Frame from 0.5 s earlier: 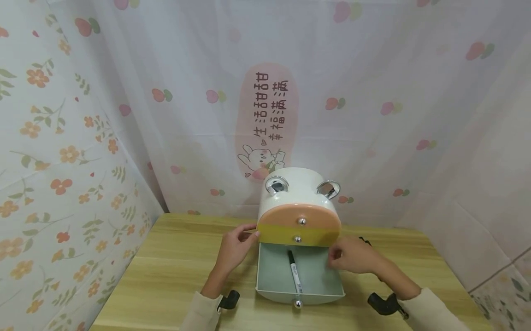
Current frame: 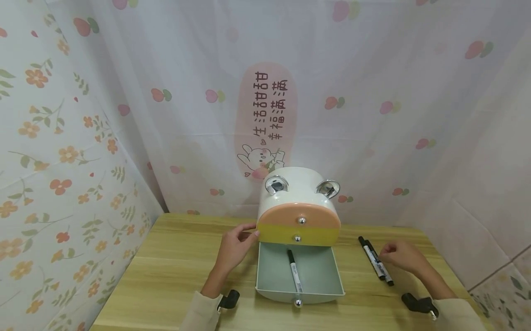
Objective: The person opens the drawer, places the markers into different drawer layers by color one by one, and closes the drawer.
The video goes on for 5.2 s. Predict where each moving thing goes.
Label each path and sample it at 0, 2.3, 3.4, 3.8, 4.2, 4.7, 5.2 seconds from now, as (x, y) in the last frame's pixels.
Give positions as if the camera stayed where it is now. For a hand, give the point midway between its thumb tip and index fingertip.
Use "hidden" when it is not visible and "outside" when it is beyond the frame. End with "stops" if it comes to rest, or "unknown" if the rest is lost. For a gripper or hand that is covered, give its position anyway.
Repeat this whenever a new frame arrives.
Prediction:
white marker with black cap: (379, 262) hidden (376, 246) (371, 246) (358, 254) (326, 257) (314, 259)

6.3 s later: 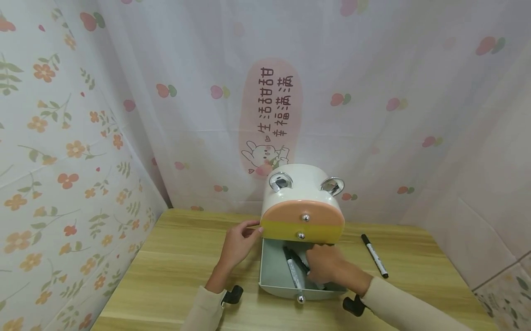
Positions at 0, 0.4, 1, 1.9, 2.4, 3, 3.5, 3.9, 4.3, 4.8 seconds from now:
white marker with black cap: (374, 256) (374, 256) (374, 256) (374, 256) (374, 256) (371, 245) (370, 245) (363, 249) (347, 252) (325, 250)
right hand: (319, 275) (319, 274) (362, 250) (378, 264) (379, 263) (381, 255) (381, 257) (376, 262) (363, 262) (339, 260)

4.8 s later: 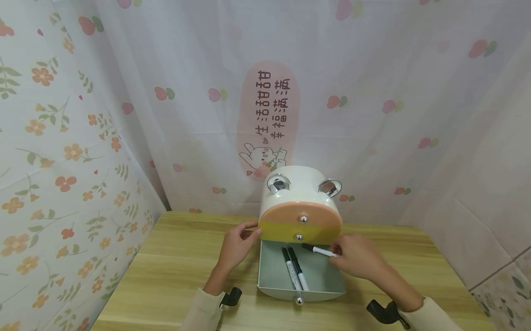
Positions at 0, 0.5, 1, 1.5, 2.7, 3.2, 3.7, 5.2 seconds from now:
white marker with black cap: (322, 251) (312, 257) (306, 260) (303, 265) (302, 269) (302, 269) (302, 269) (302, 262)
right hand: (337, 261) (327, 264) (321, 267) (316, 274) (334, 275) (340, 300) (314, 322) (302, 306)

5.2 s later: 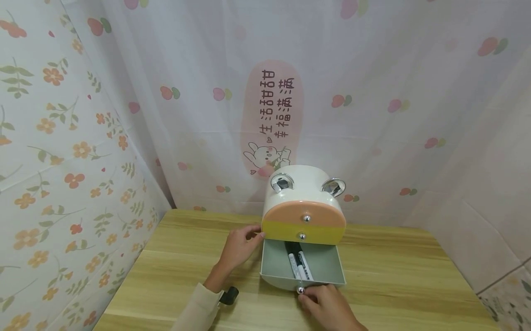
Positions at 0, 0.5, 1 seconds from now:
pale green drawer with silver knob: (302, 267) (301, 258) (300, 250)
right hand: (304, 306) (303, 287) (304, 272)

